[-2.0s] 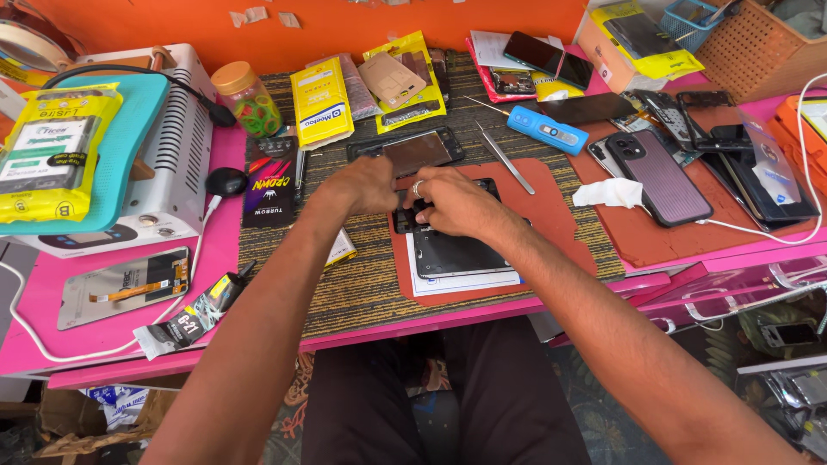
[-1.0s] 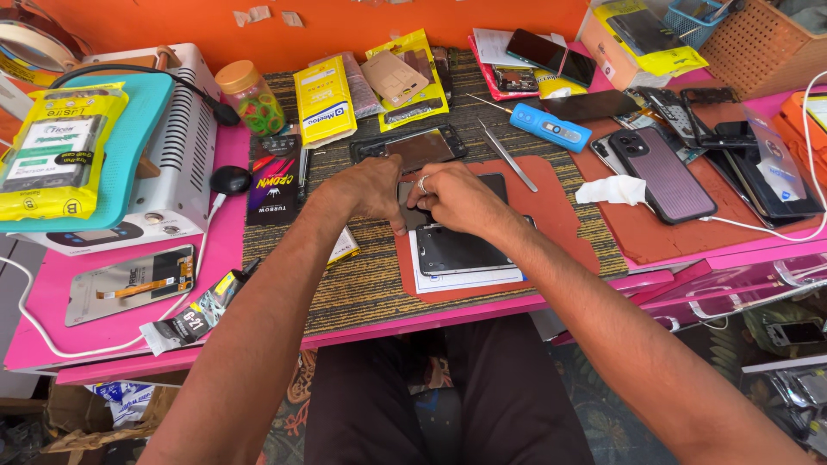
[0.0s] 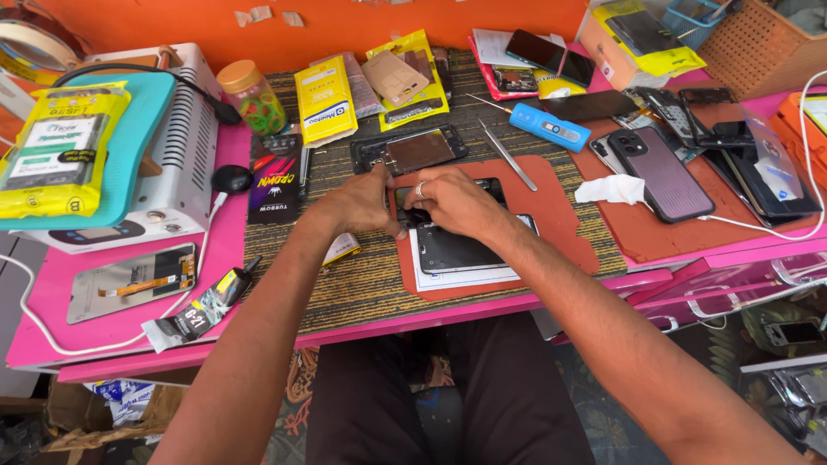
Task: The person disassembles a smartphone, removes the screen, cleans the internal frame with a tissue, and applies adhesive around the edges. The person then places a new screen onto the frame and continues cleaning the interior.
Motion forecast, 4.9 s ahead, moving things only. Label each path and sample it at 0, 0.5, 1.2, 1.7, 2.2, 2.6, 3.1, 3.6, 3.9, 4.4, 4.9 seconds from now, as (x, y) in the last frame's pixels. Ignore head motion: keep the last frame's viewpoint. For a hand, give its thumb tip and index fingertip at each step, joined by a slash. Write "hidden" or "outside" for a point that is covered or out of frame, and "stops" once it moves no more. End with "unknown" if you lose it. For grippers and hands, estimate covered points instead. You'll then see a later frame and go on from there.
black phone screen: (485, 194) (482, 196) (443, 209) (447, 201) stops
right hand: (417, 206)/(408, 205) (410, 205)/(400, 203) (417, 190)/(397, 187) (480, 160)/(471, 141) (546, 181)/(548, 165) stops

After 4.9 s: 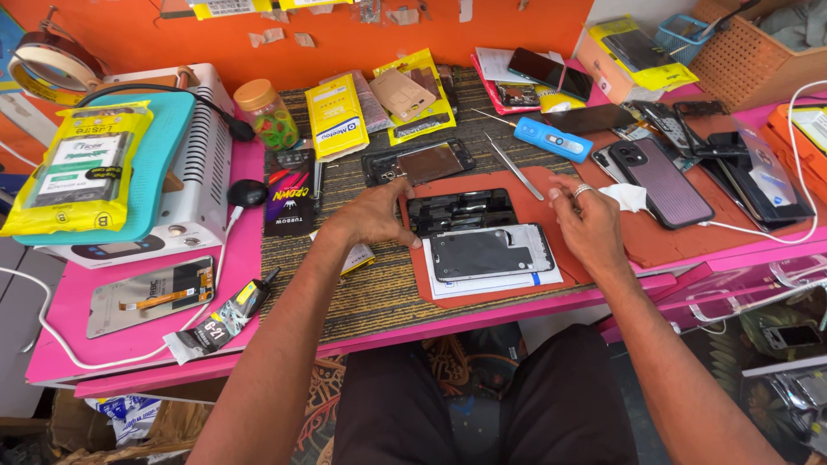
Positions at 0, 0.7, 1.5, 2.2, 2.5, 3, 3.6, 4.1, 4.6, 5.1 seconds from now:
phone frame: (491, 252) (491, 252) (491, 252) (490, 254) (488, 253) (488, 226) (490, 242) (483, 261) stops
right hand: (553, 192)/(553, 179) (558, 190)/(557, 180) (558, 191)/(557, 181) (509, 290)/(495, 220) (504, 289)/(503, 203) (533, 236)/(515, 206) (510, 273)/(502, 217) (626, 277)/(633, 270) (601, 359)/(603, 356) (588, 349)/(592, 346)

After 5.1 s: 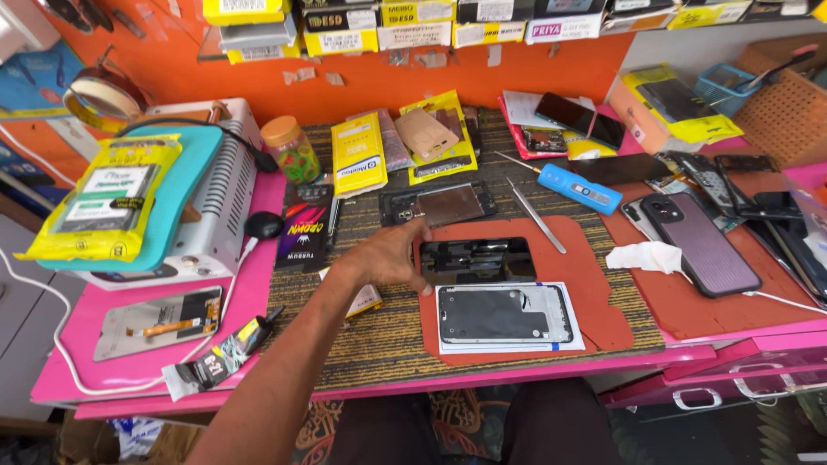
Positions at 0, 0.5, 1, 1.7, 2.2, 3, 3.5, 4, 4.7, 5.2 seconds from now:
black phone screen: (477, 261) (475, 260) (465, 263) (448, 264) (465, 257) (465, 257) (488, 256) (482, 235) (485, 219) (473, 235)
G-21 glue tube: (220, 359) (220, 359) (220, 359) (220, 359) (182, 373) (535, 378) (609, 264) (663, 318) stops
metal tweezers: (536, 216) (536, 216) (536, 216) (568, 219) (600, 221) stops
small red-capped screwdriver: hidden (733, 437) (553, 215) (598, 222) (628, 228) stops
left hand: (427, 295)/(425, 240) (424, 297)/(423, 244) (417, 299)/(417, 246) (407, 297)/(403, 241) (291, 327)/(263, 302) (533, 300)/(504, 296) (453, 284)/(450, 217) (456, 239)/(451, 218) (445, 223)/(460, 214) (434, 247)/(449, 225)
right hand: (616, 410)/(620, 407) (717, 437)/(725, 433) (559, 233)/(557, 224) (585, 238)/(601, 227) (522, 268)/(525, 247) (516, 344)/(510, 315) (582, 276)/(610, 236) (525, 262)/(569, 217) (474, 281)/(480, 225) (634, 248)/(637, 232)

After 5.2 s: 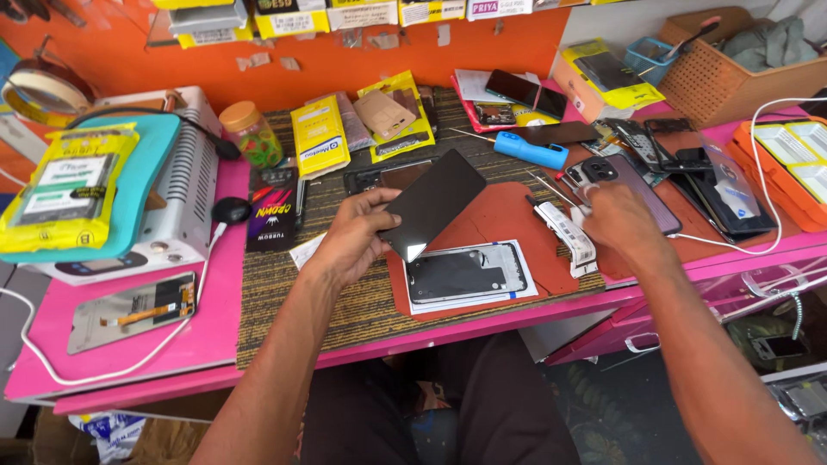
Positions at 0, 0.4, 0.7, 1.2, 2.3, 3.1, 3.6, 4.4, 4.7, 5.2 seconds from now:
black phone screen: (432, 204) (430, 206) (431, 206) (428, 206) (448, 196) (448, 207) (448, 209) (449, 211) (437, 203) (323, 143)
white tissue: (581, 214) (583, 218) (584, 216) (553, 184) (406, 210) (554, 174) stops
left hand: (397, 219)/(410, 198) (394, 216)/(409, 195) (391, 206)/(411, 190) (376, 194)/(401, 192) (391, 194)/(424, 177) (401, 200)/(438, 180) (403, 201)/(439, 182) (403, 200)/(441, 184) (385, 193)/(422, 178) (295, 147)/(296, 145)
right hand: (579, 210)/(581, 196) (609, 206)/(596, 204) (596, 223)/(595, 207) (568, 181)/(571, 180) (404, 236)/(397, 228) (509, 195)/(507, 189) (510, 196)/(509, 191) (509, 199)/(512, 195) (525, 186)/(513, 187) (503, 206)/(497, 205)

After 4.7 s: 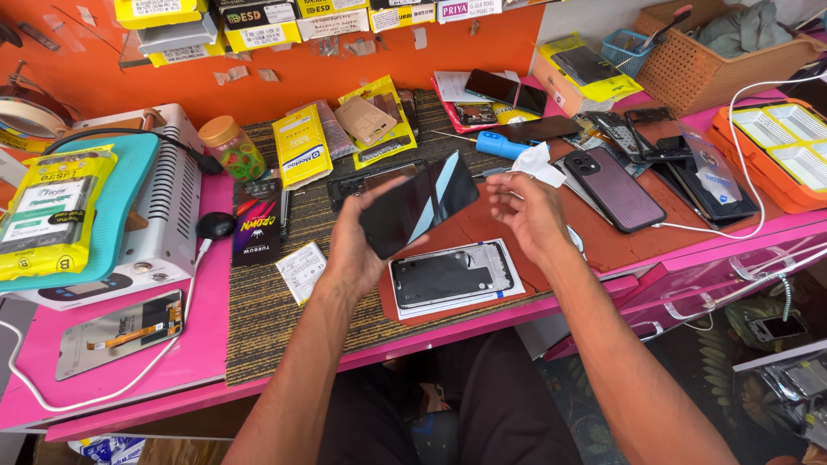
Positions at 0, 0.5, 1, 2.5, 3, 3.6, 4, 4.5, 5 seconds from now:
black phone screen: (419, 204) (307, 149) (315, 145) (302, 146) stops
phone frame: (452, 274) (452, 274) (452, 274) (456, 256) (458, 260) (442, 258) (448, 255) (443, 239) (438, 255)
white and blue screen protector packet: (457, 302) (457, 302) (457, 302) (470, 280) (444, 288) (454, 282) (461, 274) (458, 258) (425, 285)
G-21 glue tube: (574, 240) (574, 240) (574, 240) (544, 203) (526, 225) (529, 223) (527, 219) (521, 222) (521, 226)
left hand: (368, 197)/(405, 179) (279, 155)/(280, 153) (306, 164)/(294, 165) (443, 294)/(424, 218) (448, 241)/(446, 236) (437, 308)/(414, 219) (439, 291)/(407, 215) (450, 275)/(393, 203) (433, 271)/(390, 200)
right hand: (509, 182)/(497, 183) (489, 203)/(483, 202) (484, 212)/(480, 207) (549, 211)/(550, 194) (539, 209)/(515, 199) (553, 242)/(523, 203) (529, 226)/(535, 197) (526, 225)/(534, 211) (524, 231)/(525, 216)

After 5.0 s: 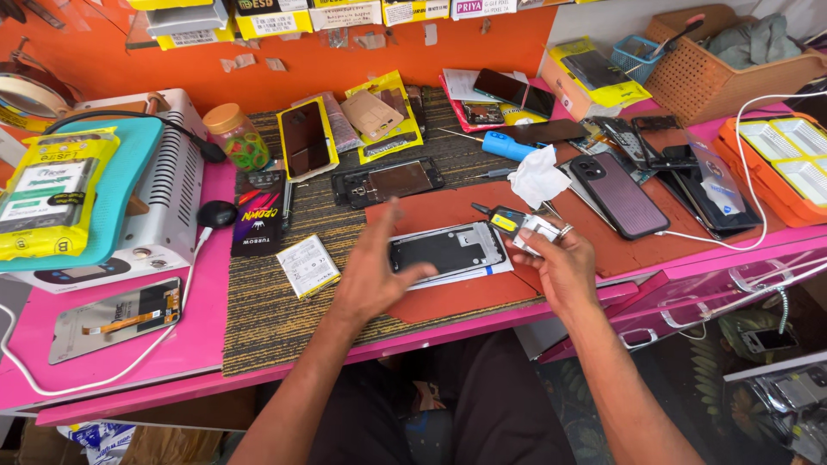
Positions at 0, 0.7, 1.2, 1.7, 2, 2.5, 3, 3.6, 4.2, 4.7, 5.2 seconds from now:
phone frame: (446, 253) (446, 253) (446, 253) (430, 262) stops
G-21 glue tube: (523, 229) (430, 215) (430, 229) (430, 239) (427, 240) stops
left hand: (433, 270)/(393, 197) (381, 199)/(380, 228) (360, 234)/(356, 225) (376, 262)/(377, 241) (381, 264)/(379, 244) (381, 265)/(379, 245) (381, 265)/(379, 245) (380, 265)/(378, 245) (381, 265)/(379, 245) (381, 265)/(378, 249) (395, 284)/(382, 239)
right hand: (526, 234)/(528, 219) (435, 217)/(435, 208) (434, 231)/(436, 221) (432, 242)/(435, 229) (430, 244)/(434, 230) (426, 248)/(430, 231) (425, 247)/(430, 234) (427, 251)/(432, 240) (427, 248)/(432, 236) stops

